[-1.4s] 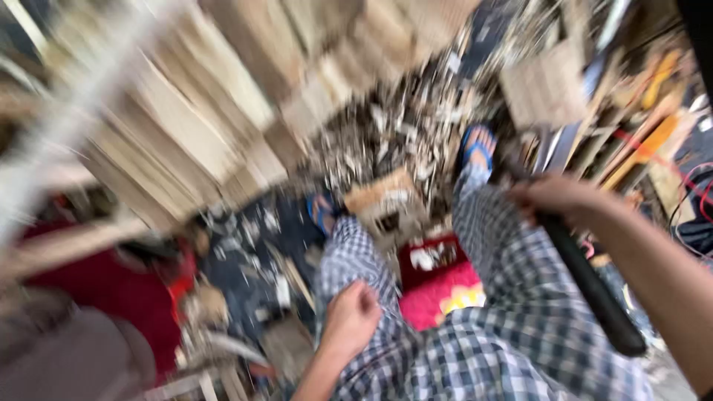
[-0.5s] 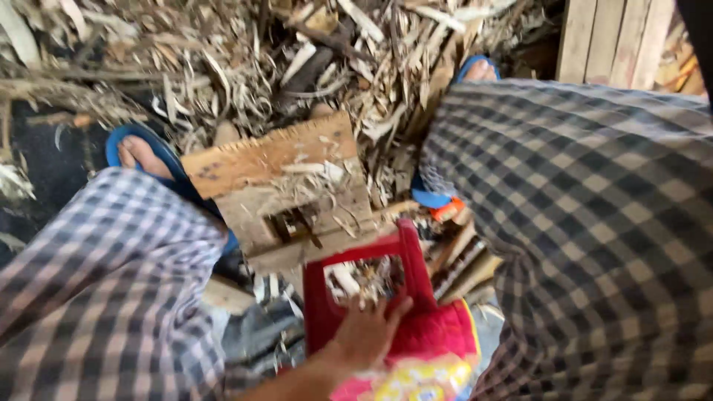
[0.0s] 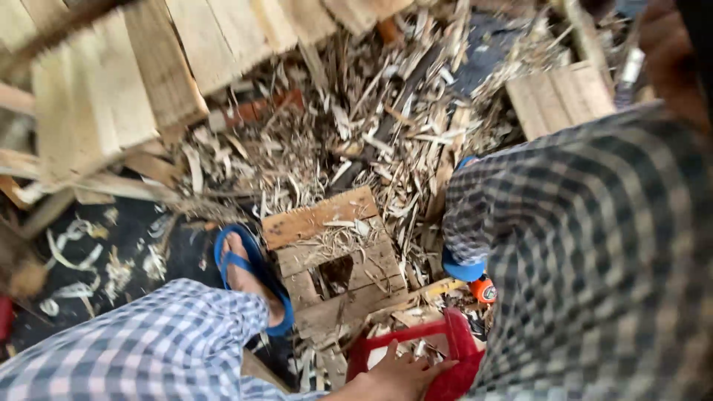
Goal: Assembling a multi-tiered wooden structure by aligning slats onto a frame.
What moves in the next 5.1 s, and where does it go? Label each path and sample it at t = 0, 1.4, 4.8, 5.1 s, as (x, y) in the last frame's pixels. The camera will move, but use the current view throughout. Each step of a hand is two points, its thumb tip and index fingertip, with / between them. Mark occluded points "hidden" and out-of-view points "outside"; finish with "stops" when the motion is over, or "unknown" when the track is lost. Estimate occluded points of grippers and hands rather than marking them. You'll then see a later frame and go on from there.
black-handled claw hammer: hidden (392, 282) (302, 292) (302, 292)
left hand: (434, 396)/(453, 362) (299, 244)/(301, 239) (267, 181)/(281, 154) (274, 179)/(285, 153)
right hand: outside (348, 233)/(366, 212) outside outside

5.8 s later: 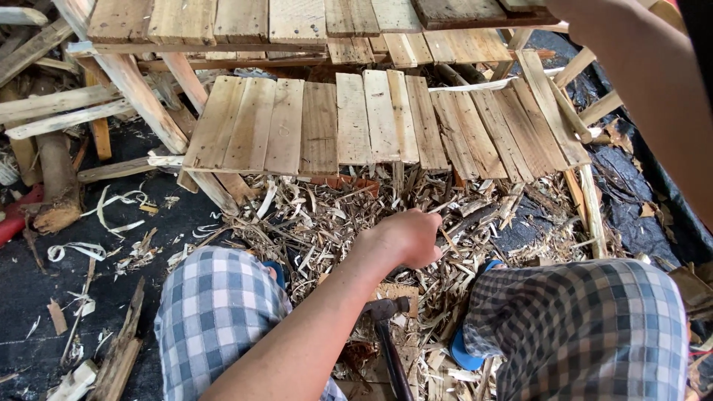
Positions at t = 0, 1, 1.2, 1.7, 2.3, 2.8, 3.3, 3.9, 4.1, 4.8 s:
wide dark brown plank: (457, 12) (457, 12) (457, 12) (457, 12) (457, 12) (457, 12) (457, 12) outside outside outside
left hand: (430, 251)/(430, 234) (418, 269)/(418, 261) (418, 270)/(418, 262) (424, 271)/(420, 259) (419, 270)/(418, 261) (408, 269)/(414, 260) (413, 271)/(416, 265) (415, 269)/(418, 259) stops
right hand: outside (564, 7)/(557, 23) (561, 8)/(557, 23) (557, 11)/(551, 28) (553, 11)/(545, 26) (561, 5)/(547, 28) outside/(473, 26) (453, 8)/(437, 28) (448, 16)/(436, 28) (450, 18)/(436, 28)

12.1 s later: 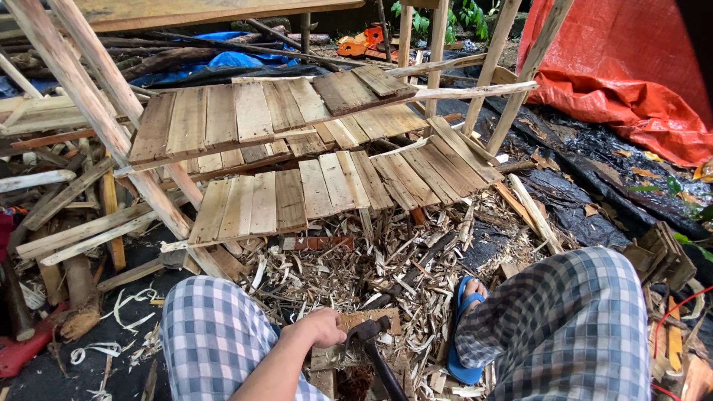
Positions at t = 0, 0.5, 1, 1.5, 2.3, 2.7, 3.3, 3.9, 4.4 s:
left hand: (341, 339)/(336, 332) (340, 339)/(335, 333) (327, 341)/(331, 320) (367, 289)/(364, 276) (390, 297)/(388, 289) (392, 284)/(391, 273) (386, 281)/(385, 270) (388, 290)/(387, 279) (390, 290)/(390, 281)

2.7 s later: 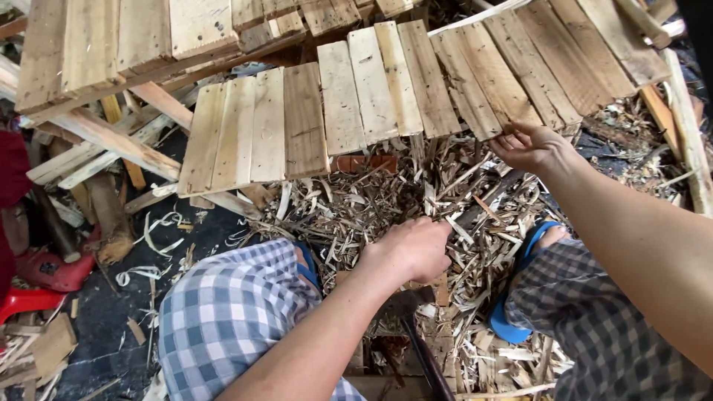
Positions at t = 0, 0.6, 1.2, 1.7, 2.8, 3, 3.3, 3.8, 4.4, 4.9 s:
whitish wooden slat: (373, 85) (373, 85) (373, 85) (373, 85) (373, 85) (373, 85) (373, 85) (375, 93) (373, 95) (374, 101)
left hand: (439, 264)/(441, 239) (431, 264)/(432, 237) (433, 275)/(434, 250) (436, 277)/(437, 253) (430, 279)/(432, 254) (426, 280)/(428, 256) (415, 278)/(419, 262) (396, 278)/(397, 268) (388, 272)/(393, 274) (390, 265)/(397, 264)
right hand: (516, 118)/(511, 124) (512, 124)/(509, 126) (507, 122)/(506, 123) (505, 123)/(504, 122) (455, 129)/(451, 145) (447, 136)/(444, 142) (407, 135)/(404, 149) (382, 139)/(384, 138) (374, 140)/(379, 138) (375, 154)/(378, 152)

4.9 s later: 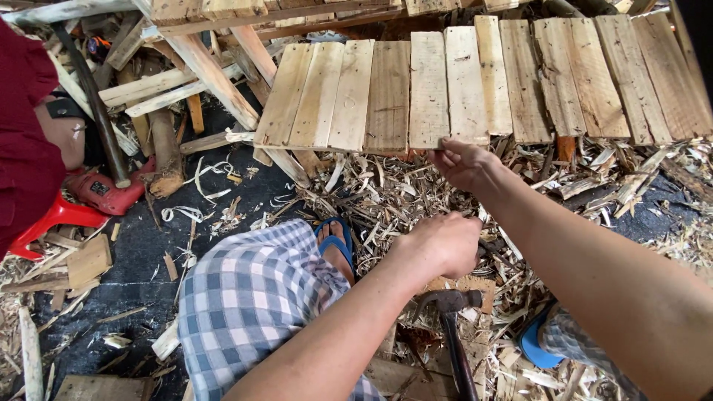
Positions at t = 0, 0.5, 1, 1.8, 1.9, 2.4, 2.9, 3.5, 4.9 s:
narrow yellowish wooden slat: (494, 76) (494, 76) (494, 76) (494, 76) (494, 76) (491, 81) (493, 91) (492, 96) (490, 99)
left hand: (456, 256)/(461, 257) (461, 258)/(465, 250) (460, 261)/(461, 250) (451, 251)/(454, 229) (452, 251)/(454, 228) (458, 258)/(461, 235) stops
right hand: (446, 141)/(449, 140) (445, 147)/(448, 146) (444, 149)/(446, 149) (460, 143)/(459, 148) (478, 133)/(470, 144) (497, 138)/(493, 141) (497, 152)/(495, 153) (497, 158)/(494, 160) (511, 144)/(505, 155)

